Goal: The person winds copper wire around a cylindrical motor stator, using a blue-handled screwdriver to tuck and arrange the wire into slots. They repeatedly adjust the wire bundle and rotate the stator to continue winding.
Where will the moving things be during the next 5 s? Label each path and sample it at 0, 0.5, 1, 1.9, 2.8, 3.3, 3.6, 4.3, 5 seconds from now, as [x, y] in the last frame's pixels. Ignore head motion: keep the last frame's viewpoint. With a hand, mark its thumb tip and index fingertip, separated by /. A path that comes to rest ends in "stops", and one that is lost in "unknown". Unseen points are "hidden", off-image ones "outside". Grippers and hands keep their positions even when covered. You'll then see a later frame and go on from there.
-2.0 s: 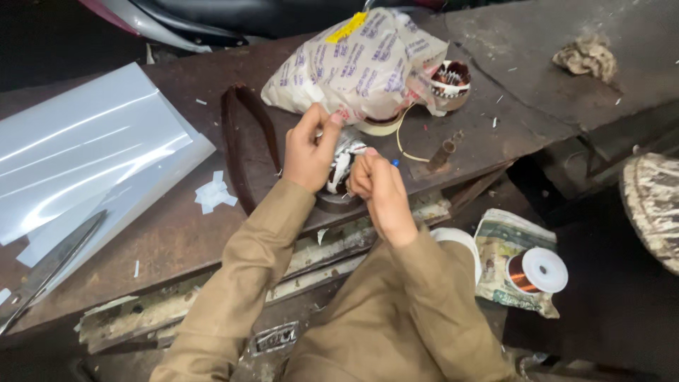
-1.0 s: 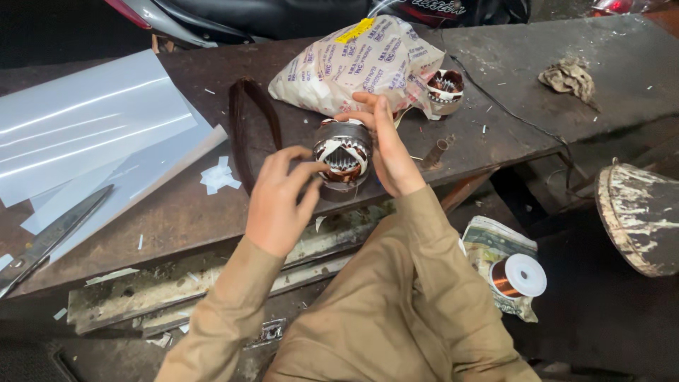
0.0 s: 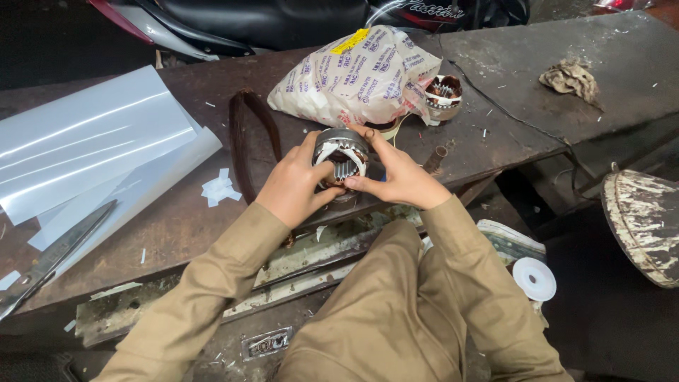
cylindrical motor stator with copper windings: [342, 157] [347, 163] [345, 162] [343, 165] [343, 163] [338, 173] [339, 172] [352, 164] [352, 164]
left hand: [337, 195]/[330, 177] [322, 199]/[329, 172] [339, 207]/[335, 195] [342, 194]/[337, 181] [319, 170]/[319, 138] [322, 193]/[323, 177] [336, 204]/[348, 184] [338, 234]/[337, 197] [333, 122]/[346, 103]
right hand: [347, 186]/[351, 128] [352, 181]/[355, 126] [352, 181]/[353, 122] [345, 177]/[350, 125] [382, 135]/[368, 120] [303, 116]/[322, 121] [289, 140]/[308, 138] [351, 222]/[358, 208] [369, 194]/[385, 188]

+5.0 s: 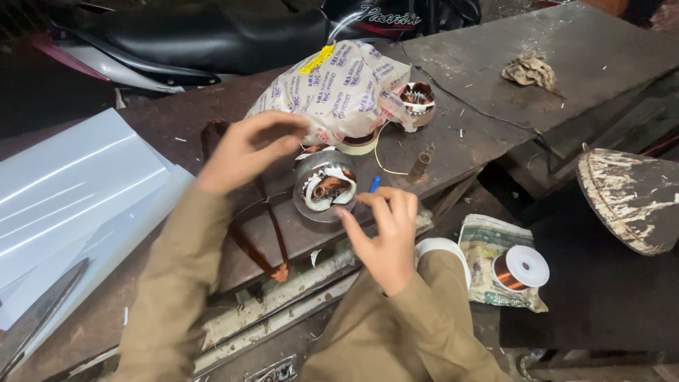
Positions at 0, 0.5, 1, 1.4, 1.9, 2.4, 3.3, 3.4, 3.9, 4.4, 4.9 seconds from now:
blue-handled screwdriver: [375, 186] [375, 186] [375, 186] [375, 186] [368, 192] [420, 200] [333, 201] [333, 197] [354, 220] [346, 197] [406, 212]
left hand: [298, 144]/[308, 123] [310, 136]/[321, 145] [312, 143]/[323, 150] [316, 141]/[327, 151] [313, 141]/[325, 152] [314, 141]/[325, 150] [314, 143]/[318, 152] stops
right hand: [346, 212]/[361, 203] [348, 193]/[353, 183] [344, 204]/[334, 189] [346, 208]/[336, 189] [370, 214]/[356, 188] [404, 200]/[406, 184] [311, 232]/[299, 213] [306, 224]/[295, 205] [337, 227]/[337, 212] [328, 230]/[329, 213] [409, 201]/[418, 196]

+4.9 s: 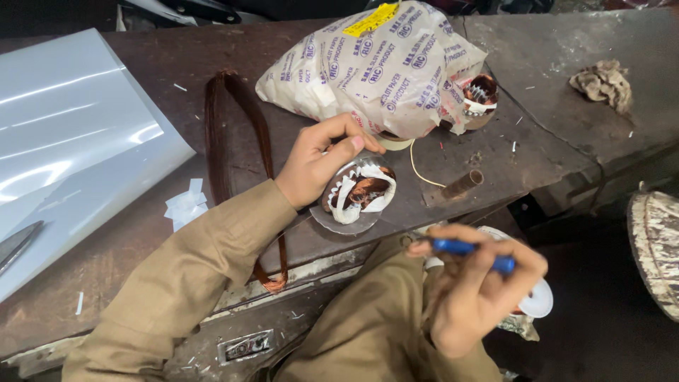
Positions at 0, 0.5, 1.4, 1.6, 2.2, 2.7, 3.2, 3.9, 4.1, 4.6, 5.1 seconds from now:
blue-handled screwdriver: [456, 247] [425, 207] [390, 232] [392, 229] [366, 253] [426, 252] [410, 236] [409, 219] [411, 216] [408, 217] [405, 218]
left hand: [360, 139]/[364, 151] [361, 145]/[371, 154] [362, 146]/[369, 157] [361, 147]/[369, 158] [358, 148]/[369, 158] [362, 146]/[371, 156] [356, 146]/[367, 154] [351, 146]/[362, 155] stops
right hand: [482, 256]/[492, 248] [449, 193]/[445, 193] [403, 233]/[411, 231] [410, 229]/[414, 227] [375, 261]/[377, 262] [440, 267]/[449, 261] [424, 242]/[418, 236] [424, 218]/[417, 216] [427, 217]/[421, 218] [425, 218]/[419, 218] [421, 225]/[419, 221]

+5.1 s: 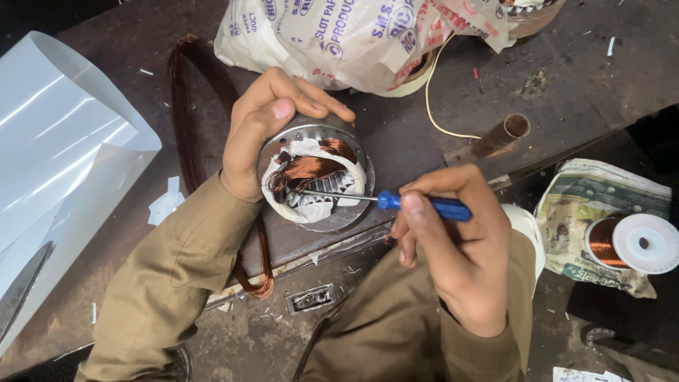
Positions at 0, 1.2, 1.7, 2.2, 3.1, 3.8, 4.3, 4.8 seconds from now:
cylindrical motor stator with copper windings: [314, 173] [331, 172] [322, 176] [327, 181] [326, 181] [327, 173] [320, 181] [328, 172]
blue-handled screwdriver: [390, 201] [376, 219] [451, 244] [394, 253] [349, 258] [371, 266] [351, 247] [348, 264]
left hand: [282, 109]/[308, 115] [307, 102]/[330, 115] [293, 106]/[318, 114] [295, 117]/[315, 125] [289, 119]/[313, 123] [288, 113]/[310, 114] [287, 108]/[313, 113] [300, 109]/[323, 107]
right hand: [418, 208]/[417, 200] [356, 236]/[332, 227] [420, 250]/[398, 235] [405, 270]/[430, 253] [330, 286]/[344, 285] [372, 306]/[382, 305] [330, 285]/[339, 284] [315, 306]/[335, 302]

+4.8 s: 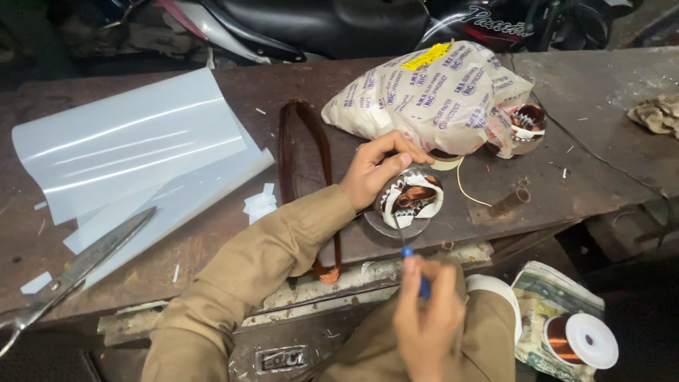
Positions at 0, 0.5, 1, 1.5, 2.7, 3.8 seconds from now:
blue-handled screwdriver: [408, 255] [477, 303] [459, 223] [449, 218] stops
long looped bundle of copper wire: [306, 175] [306, 175] [317, 195] [317, 189] [328, 183] [317, 171]
left hand: [407, 156]/[415, 160] [401, 158]/[415, 158] [324, 171]/[344, 159] [321, 184]/[349, 176] [334, 151]/[343, 147] [313, 148]/[323, 137]
right hand: [407, 256]/[415, 259] [491, 307]/[501, 314] [456, 224]/[461, 224] [373, 269]/[367, 274] [384, 229]/[366, 263] [404, 257]/[399, 297]

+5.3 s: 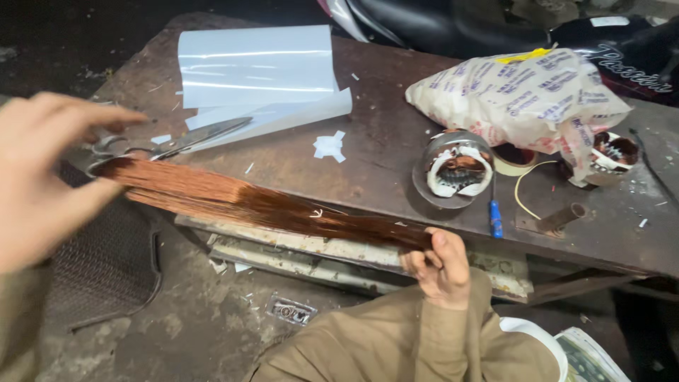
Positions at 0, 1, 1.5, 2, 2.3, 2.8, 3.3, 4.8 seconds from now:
long looped bundle of copper wire: [271, 210] [374, 257] [364, 274] [507, 246] [412, 319] [431, 351] [391, 331] [408, 332]
left hand: [116, 182]/[131, 122] [329, 272]/[322, 262] [357, 293]/[349, 296] [478, 296]/[497, 298] [355, 270]/[354, 286] [369, 281]/[353, 297] [337, 220]/[329, 248] [362, 254]/[360, 267]
right hand: [443, 235]/[437, 265] [438, 246]/[444, 271] [525, 247]/[514, 239] [458, 353]/[450, 324] outside outside outside/[545, 366] outside

